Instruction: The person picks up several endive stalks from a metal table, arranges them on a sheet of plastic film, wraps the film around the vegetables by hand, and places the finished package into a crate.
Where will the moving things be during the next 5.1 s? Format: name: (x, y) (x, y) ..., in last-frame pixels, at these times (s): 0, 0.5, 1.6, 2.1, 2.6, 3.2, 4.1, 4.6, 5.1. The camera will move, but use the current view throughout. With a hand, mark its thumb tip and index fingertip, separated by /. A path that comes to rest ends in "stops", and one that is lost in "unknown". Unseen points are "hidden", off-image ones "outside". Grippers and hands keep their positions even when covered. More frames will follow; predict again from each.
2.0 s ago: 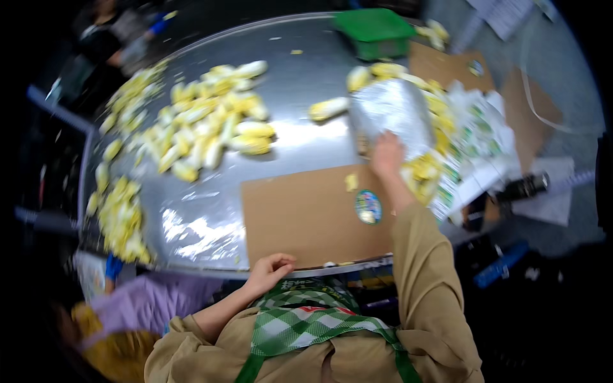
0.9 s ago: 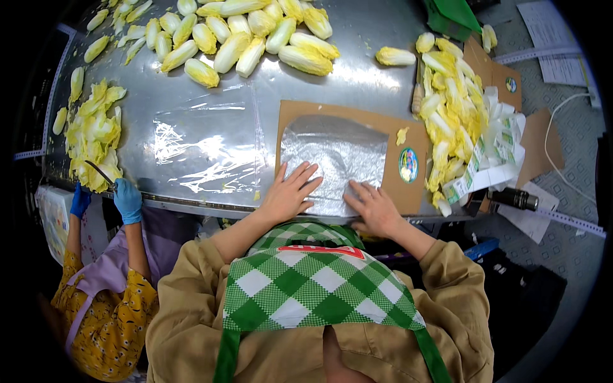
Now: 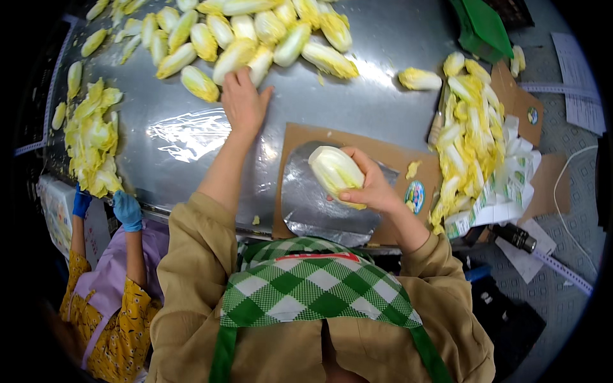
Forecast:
pale yellow endive: (337, 175) (340, 161) (344, 194) (331, 194) (324, 206) (316, 211) (320, 212) (320, 213) (312, 206)
pale yellow endive: (420, 79) (420, 79) (420, 79) (420, 79) (411, 77) (319, 188) (324, 191) (322, 193) (317, 190)
pale yellow endive: (329, 60) (329, 60) (329, 60) (329, 60) (329, 60) (329, 60) (322, 99) (319, 173) (318, 174)
left hand: (267, 89)/(246, 70) (340, 178)/(336, 138) (343, 211)/(341, 165) (319, 199)/(318, 160) (303, 214)/(314, 192) (300, 216)/(307, 198) (300, 215)/(314, 186) (298, 216)/(314, 190) (286, 207)/(300, 181)
right hand: (338, 196)/(330, 160) (336, 186)/(350, 143) (364, 198)/(345, 160) (507, 153)/(524, 136) (404, 68)/(415, 88) (330, 202)/(326, 176) (321, 122)/(326, 88) (324, 182)/(316, 157) (294, 159)/(292, 151)

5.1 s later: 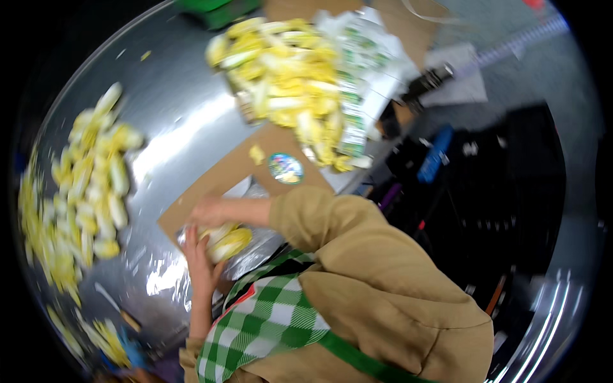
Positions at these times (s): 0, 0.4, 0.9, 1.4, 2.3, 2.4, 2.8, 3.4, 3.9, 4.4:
silver wrapping sheet: (235, 228) (236, 222) (231, 227) (224, 220) (237, 207) (240, 201) (244, 242) (221, 230) (206, 256) (198, 253)
clear plastic bag: (168, 278) (168, 278) (168, 278) (168, 278) (169, 252) (187, 240) (197, 219) (182, 236) (165, 224) (165, 211)
left hand: (223, 261)/(206, 238) (217, 261)/(197, 237) (232, 263)/(226, 264) (232, 246)/(225, 251) (177, 285)/(173, 289) (200, 275)/(194, 277) (208, 259)/(205, 260) (200, 265)/(196, 264) (212, 252)/(194, 242) (158, 260)/(157, 242)
right hand: (195, 227)/(192, 223) (211, 253)/(180, 214) (229, 250)/(195, 209) (241, 247)/(202, 214) (246, 219)/(217, 165) (247, 211)/(218, 152) (270, 251)/(215, 236) (238, 243)/(198, 214) (210, 251)/(184, 208) (187, 245)/(172, 196)

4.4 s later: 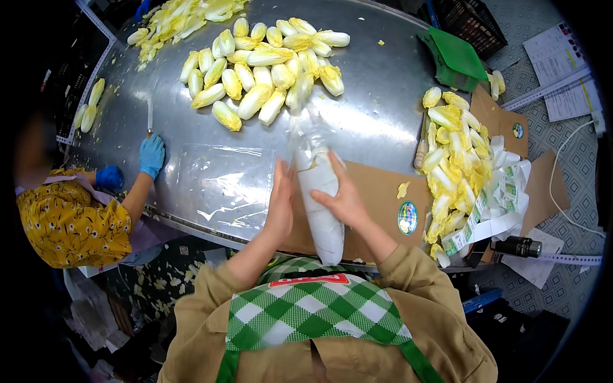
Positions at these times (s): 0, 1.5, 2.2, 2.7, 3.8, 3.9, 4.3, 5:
silver wrapping sheet: (322, 206) (384, 189) (442, 148) stops
clear plastic bag: (312, 153) (339, 217) (346, 216) (347, 194) (352, 215) (352, 215) (352, 215) (346, 211)
pale yellow endive: (226, 116) (226, 116) (226, 116) (226, 116) (296, 179) (333, 221) (407, 258) (343, 223)
left hand: (279, 175)/(281, 163) (326, 208)/(325, 210) (318, 222)/(318, 219) (324, 216)/(326, 208) (296, 181)/(309, 177) (323, 211)/(333, 205) (353, 198)/(358, 203) (303, 188)/(304, 183)
right hand: (309, 191)/(333, 151) (370, 240)/(366, 232) (432, 199)/(415, 170) (385, 201)/(389, 198) (396, 237)/(404, 196) (384, 245)/(391, 204) (410, 256)/(408, 250) (345, 236)/(349, 213)

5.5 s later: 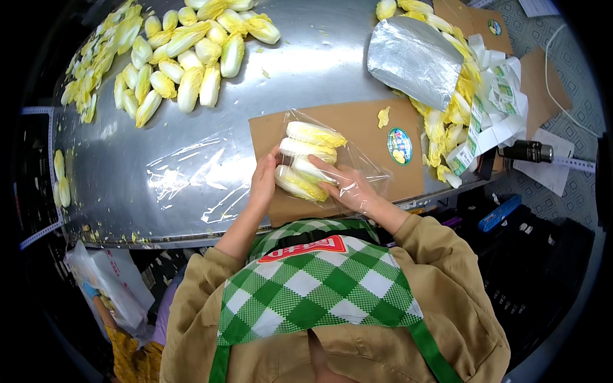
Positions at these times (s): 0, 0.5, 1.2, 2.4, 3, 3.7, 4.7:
pale yellow endive: (301, 184) (296, 186) (289, 183) (289, 183) (289, 183) (289, 183) (285, 194)
pale yellow endive: (307, 150) (307, 150) (307, 150) (307, 150) (307, 150) (307, 150) (316, 176)
pale yellow endive: (316, 135) (316, 135) (316, 135) (316, 135) (316, 135) (316, 135) (332, 166)
clear plastic bag: (328, 163) (324, 163) (319, 173) (318, 171) (311, 170) (311, 170) (311, 181)
pale yellow endive: (315, 171) (299, 165) (295, 163) (295, 163) (295, 163) (295, 163) (299, 178)
left hand: (268, 154)/(277, 147) (264, 157)/(271, 145) (292, 194)/(291, 153) (282, 178)/(290, 148) (285, 185)/(292, 146) (278, 206)/(281, 203) (287, 240)/(291, 221)
right hand: (324, 188)/(312, 159) (305, 181)/(294, 154) (368, 237)/(354, 247) (342, 228)/(333, 239) (350, 293)/(346, 296) (411, 197)/(410, 197) (376, 200)/(363, 187)

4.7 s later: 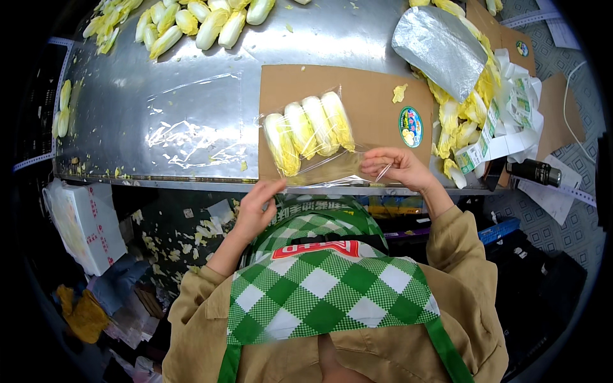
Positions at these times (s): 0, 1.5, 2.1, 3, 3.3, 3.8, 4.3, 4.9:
silver wrapping sheet: (439, 50) (439, 50) (439, 50) (439, 50) (439, 50) (368, 74) (331, 128) (331, 128)
pale yellow endive: (282, 145) (285, 141) (432, 301) hidden hidden hidden hidden hidden
pale yellow endive: (320, 125) (336, 129) (458, 304) hidden hidden hidden hidden hidden
pale yellow endive: (338, 121) (363, 123) (468, 306) hidden hidden hidden hidden hidden
clear plastic bag: (312, 142) (324, 134) (442, 299) hidden hidden hidden hidden hidden
pale yellow endive: (301, 130) (313, 140) (445, 303) hidden hidden hidden hidden hidden
pale yellow endive: (211, 29) (211, 29) (211, 29) (211, 29) (211, 29) (211, 29) (213, 28) (314, 141)
pale yellow endive: outside outside outside outside outside outside outside (341, 90)
left hand: (272, 201)/(282, 179) (282, 136)/(289, 130) (374, 201)/(377, 182) (218, 155)/(214, 145) (212, 152)/(207, 133) (202, 129)/(194, 112) (218, 48)/(205, 30) (308, 160)/(316, 135)
right hand: (378, 173)/(366, 157) (389, 136)/(369, 130) (452, 307)/(453, 298) (503, 258)/(506, 258) (394, 114)/(404, 94) (371, 120)/(354, 102) (299, 9)/outside (350, 111)/(341, 81)

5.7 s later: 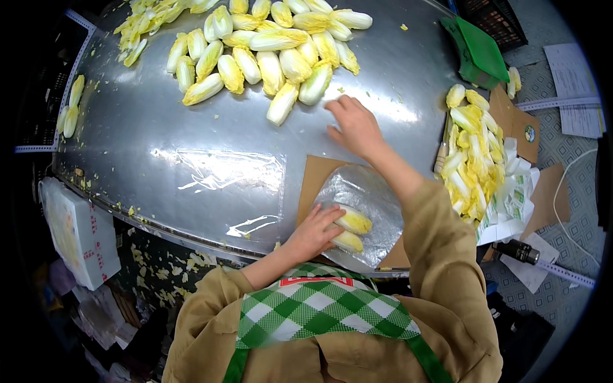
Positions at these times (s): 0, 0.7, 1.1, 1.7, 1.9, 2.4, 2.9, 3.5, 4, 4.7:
silver wrapping sheet: (357, 214) (357, 214) (357, 214) (352, 226) (351, 226) (351, 227) (346, 227) (345, 228) (346, 228) (350, 225)
greenish-white endive: (315, 82) (339, 141) (362, 202) (359, 206) (360, 205) (364, 204) (361, 202) (360, 205) (360, 205) (355, 201)
left hand: (331, 246)/(340, 231) (328, 239)/(353, 215) (322, 239)/(350, 220) (325, 238)/(350, 216) (324, 236)/(350, 215) (321, 234)/(347, 213) (316, 233)/(344, 213) (315, 235)/(344, 214) unknown
right hand: (334, 132)/(327, 113) (346, 161)/(356, 141) (360, 211)/(370, 197) (362, 199)/(356, 185) (362, 197)/(356, 182) (363, 207)/(353, 181) (359, 224)/(357, 182) (363, 217)/(357, 183) (365, 216)/(357, 183) (340, 236)/(362, 186)

